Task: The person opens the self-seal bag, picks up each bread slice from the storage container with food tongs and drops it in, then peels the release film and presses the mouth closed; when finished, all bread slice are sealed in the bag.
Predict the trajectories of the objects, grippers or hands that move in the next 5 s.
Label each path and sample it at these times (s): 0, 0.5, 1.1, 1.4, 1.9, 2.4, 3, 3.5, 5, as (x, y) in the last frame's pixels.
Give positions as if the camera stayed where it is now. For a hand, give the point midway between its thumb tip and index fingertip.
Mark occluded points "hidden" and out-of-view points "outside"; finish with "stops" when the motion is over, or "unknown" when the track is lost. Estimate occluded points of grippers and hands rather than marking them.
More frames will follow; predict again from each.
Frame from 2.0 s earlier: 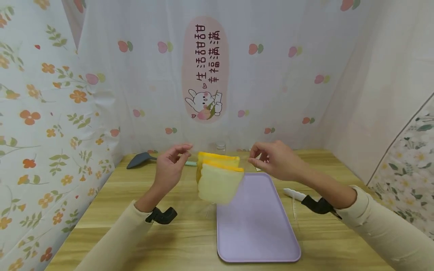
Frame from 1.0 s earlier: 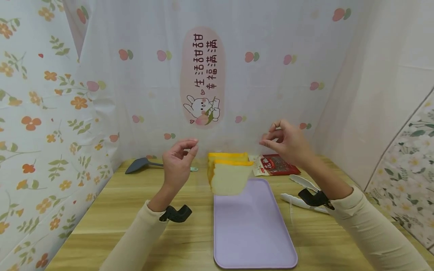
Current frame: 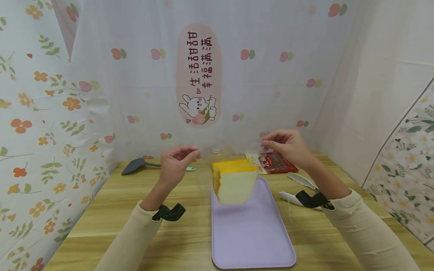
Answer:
clear self-seal bag with bread slices: (233, 177) (237, 181) (239, 186) (237, 181) (239, 181) (241, 181) (241, 180) (240, 179) (231, 175)
right hand: (266, 144) (270, 146) (273, 149) (274, 147) (276, 147) (279, 147) (278, 148) (276, 149) (264, 150)

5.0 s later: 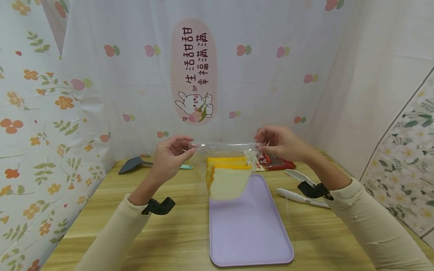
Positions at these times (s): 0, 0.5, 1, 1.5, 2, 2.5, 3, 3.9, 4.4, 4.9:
clear self-seal bag with bread slices: (228, 173) (222, 176) (211, 181) (215, 180) (204, 184) (208, 183) (211, 178) (194, 177) (197, 175) (208, 173)
left hand: (196, 146) (199, 141) (200, 138) (202, 141) (195, 139) (184, 142) (183, 151) (176, 143) (170, 145) (169, 157)
right hand: (261, 148) (252, 150) (217, 159) (219, 163) (233, 169) (245, 162) (250, 153) (229, 170) (227, 163) (231, 155)

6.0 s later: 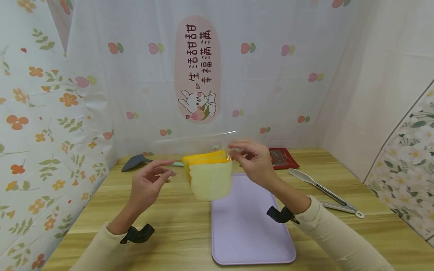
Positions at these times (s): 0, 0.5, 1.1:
clear self-seal bag with bread slices: (205, 170) (190, 183) (183, 199)
left hand: (173, 168) (157, 174) (156, 183)
right hand: (231, 152) (215, 165) (208, 176)

